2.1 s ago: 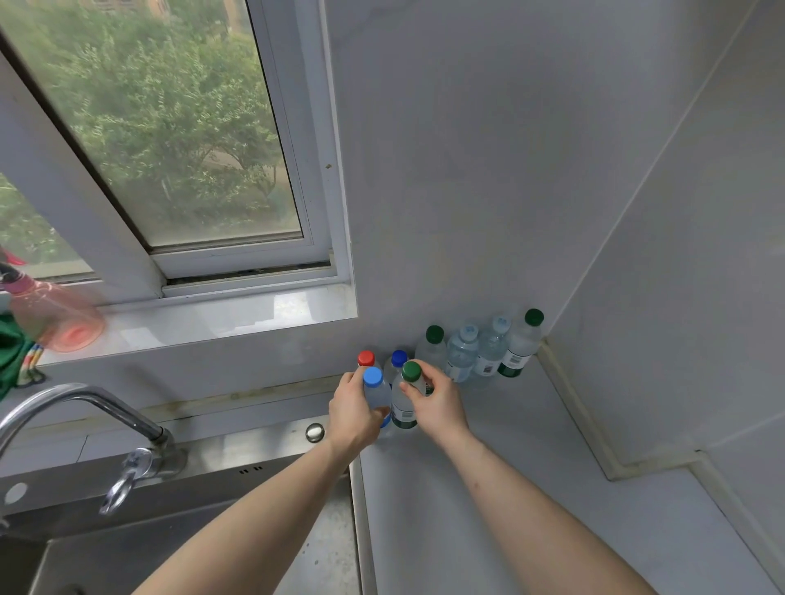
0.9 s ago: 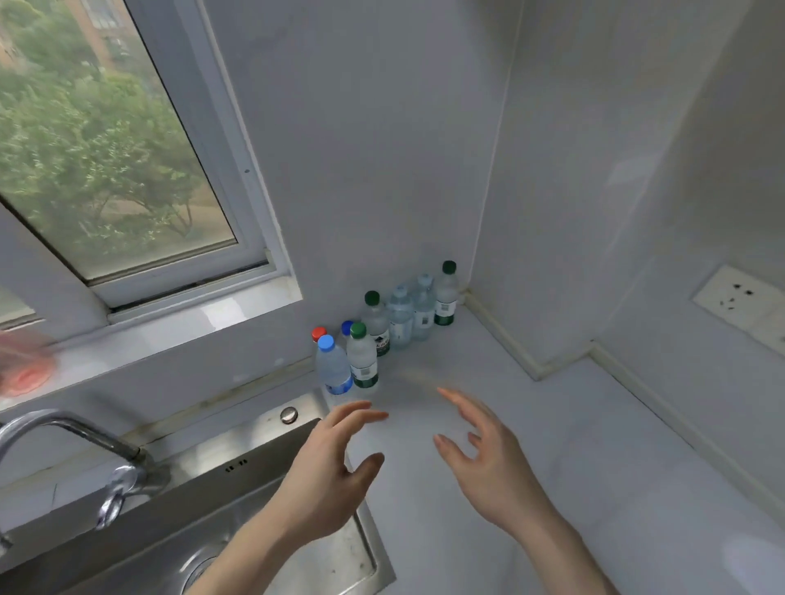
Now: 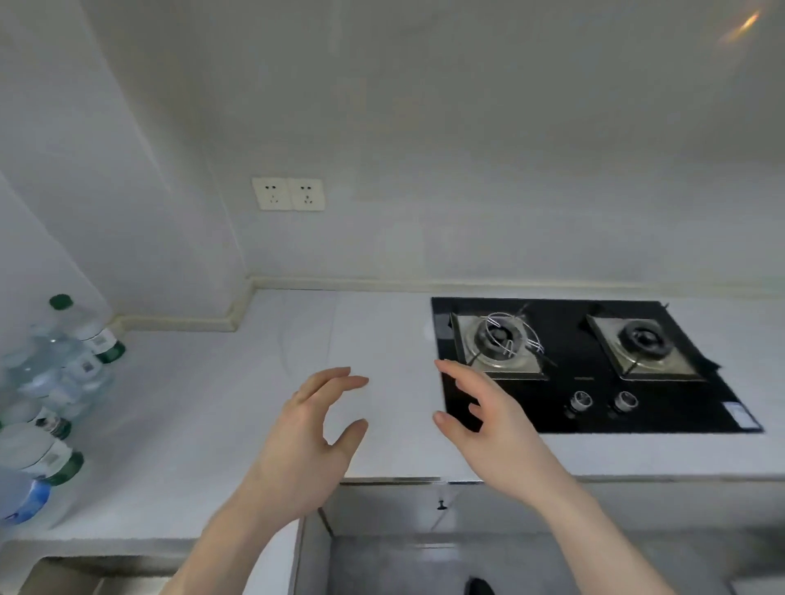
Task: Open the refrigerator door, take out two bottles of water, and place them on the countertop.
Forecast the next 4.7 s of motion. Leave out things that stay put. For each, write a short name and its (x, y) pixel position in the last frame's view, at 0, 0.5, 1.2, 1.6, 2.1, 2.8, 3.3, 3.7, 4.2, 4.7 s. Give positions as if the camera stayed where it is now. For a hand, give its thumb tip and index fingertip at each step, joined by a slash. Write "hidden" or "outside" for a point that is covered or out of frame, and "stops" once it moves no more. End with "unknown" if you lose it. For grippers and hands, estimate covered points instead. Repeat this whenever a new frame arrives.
left hand: (364, 417)/(373, 381) (608, 412)/(631, 380) outside outside outside unknown
right hand: (444, 412)/(442, 358) (716, 447)/(730, 387) outside outside outside unknown

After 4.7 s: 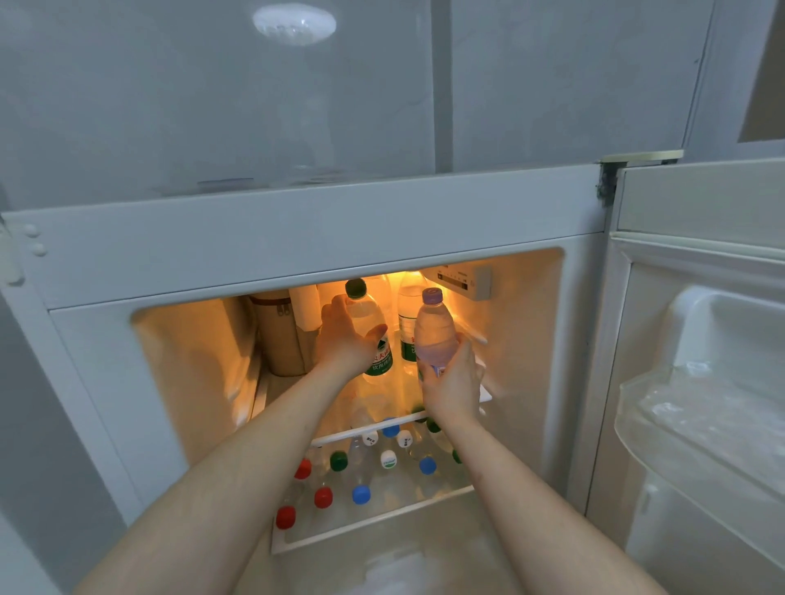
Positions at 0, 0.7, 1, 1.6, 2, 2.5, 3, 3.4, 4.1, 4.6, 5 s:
green-capped bottle with green and white label: (368, 329) (351, 366) (349, 385) outside hidden hidden hidden hidden hidden hidden hidden
purple-tinted water bottle: (435, 335) (430, 368) (428, 385) (347, 546) outside hidden hidden hidden hidden hidden hidden
left hand: (384, 322)/(350, 297) (372, 373)/(344, 348) (367, 395)/(345, 366) outside unknown
right hand: (422, 363)/(451, 334) (418, 397)/(443, 350) (413, 412)/(431, 369) outside/(350, 514) unknown

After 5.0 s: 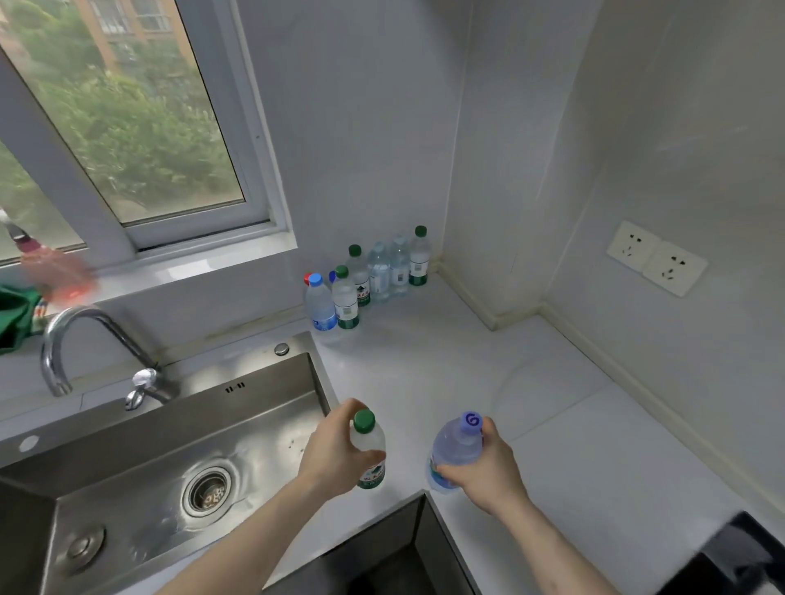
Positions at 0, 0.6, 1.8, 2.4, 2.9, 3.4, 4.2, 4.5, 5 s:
green-capped bottle with green and white label: (368, 449) (366, 397) (378, 287) (369, 285) hidden hidden (361, 283) stops
purple-tinted water bottle: (457, 450) (432, 418) (415, 321) (399, 296) (390, 286) (390, 287) (383, 282) stops
left hand: (382, 455)/(366, 425) (376, 403)/(370, 376) (375, 292)/(380, 270) (363, 282)/(373, 267) (364, 286)/(369, 264) (360, 288)/(369, 265) (314, 327)/(311, 293) (309, 377)/(309, 343) (413, 391)/(418, 351)
right hand: (440, 469)/(462, 438) (424, 430)/(435, 404) (414, 329)/(421, 311) (397, 301)/(405, 289) (385, 287)/(392, 281) (381, 287)/(387, 283) (373, 330)/(384, 300) (361, 364)/(368, 332) (468, 400)/(480, 362)

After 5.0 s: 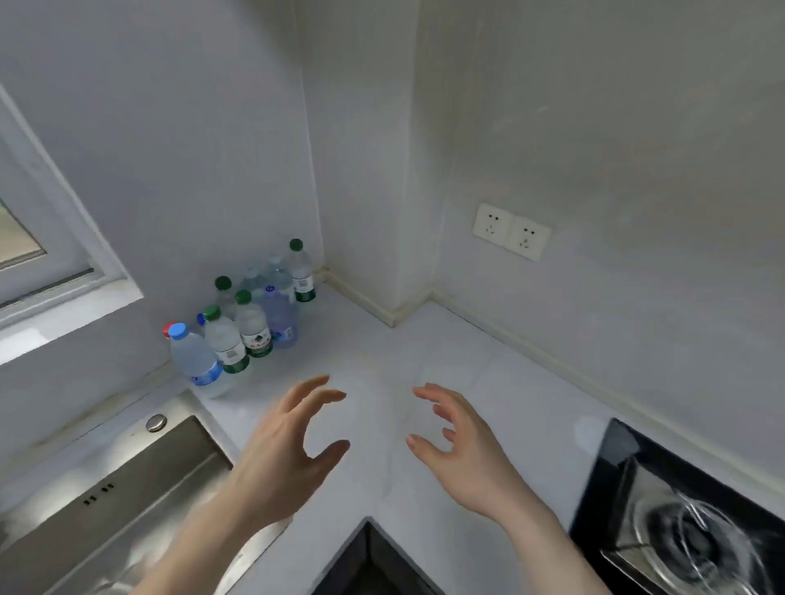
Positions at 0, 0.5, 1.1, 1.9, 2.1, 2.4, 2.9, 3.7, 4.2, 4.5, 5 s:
left hand: (345, 444)/(341, 397) outside unknown
right hand: (406, 433)/(408, 388) outside unknown

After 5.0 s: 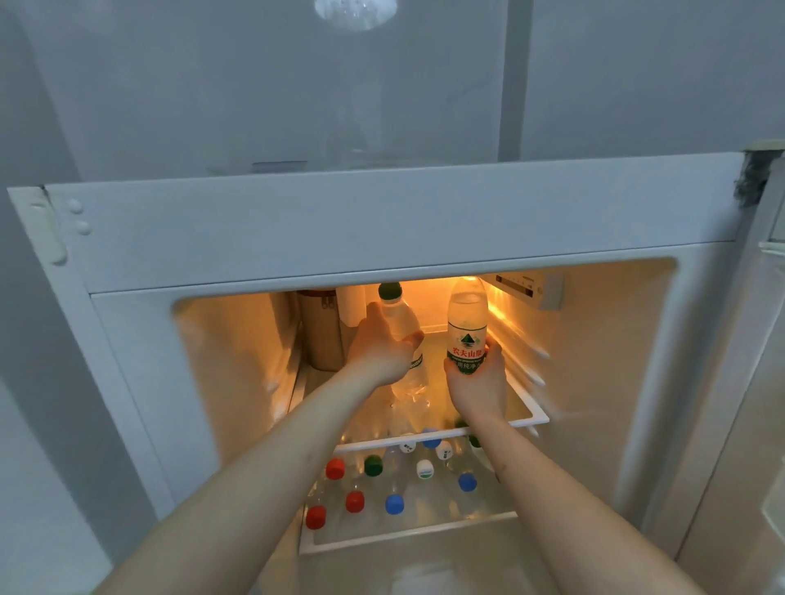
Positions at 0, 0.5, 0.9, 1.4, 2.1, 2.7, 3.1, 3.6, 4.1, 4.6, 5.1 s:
green-capped clear bottle with small label: (402, 337) (382, 374) (318, 486) outside hidden hidden hidden hidden hidden hidden hidden
green-capped bottle with green and white label: (467, 330) (459, 341) (427, 431) outside hidden hidden hidden hidden hidden hidden hidden
left hand: (422, 331)/(392, 310) (401, 383)/(378, 349) (345, 500)/(313, 445) outside unknown
right hand: (445, 359)/(472, 341) (431, 386)/(467, 356) (391, 474)/(427, 425) outside unknown

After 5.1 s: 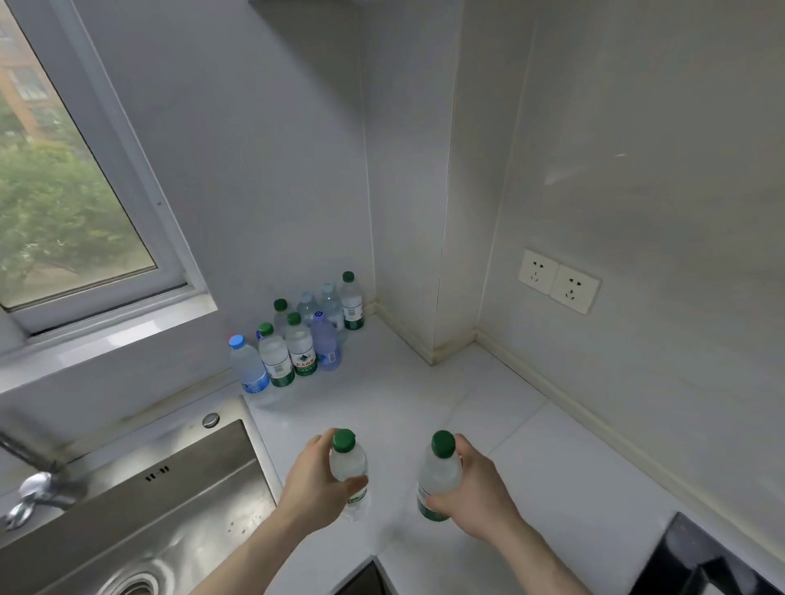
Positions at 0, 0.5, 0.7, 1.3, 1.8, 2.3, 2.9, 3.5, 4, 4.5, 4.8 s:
green-capped clear bottle with small label: (350, 470) (340, 427) (342, 411) (354, 358) (357, 327) (346, 307) (345, 313) (345, 311) (338, 314) stops
green-capped bottle with green and white label: (439, 476) (393, 433) (385, 416) (384, 371) (384, 352) (378, 331) (366, 313) (362, 306) (356, 303) stops
left hand: (368, 480)/(356, 442) (349, 434)/(344, 407) (348, 414)/(343, 392) (358, 359)/(353, 343) (359, 333)/(351, 307) (339, 322)/(350, 301) (344, 294)/(344, 292) (343, 295)/(346, 290) (328, 314)/(338, 298) (344, 372)/(355, 356) (398, 394)/(413, 378)
right hand: (427, 497)/(443, 467) (391, 440)/(395, 417) (382, 418)/(386, 395) (380, 374)/(387, 355) (376, 352)/(384, 334) (371, 330)/(379, 315) (359, 313)/(369, 296) (357, 306)/(361, 289) (360, 326)/(359, 300) (392, 383)/(387, 354) (450, 423)/(451, 386)

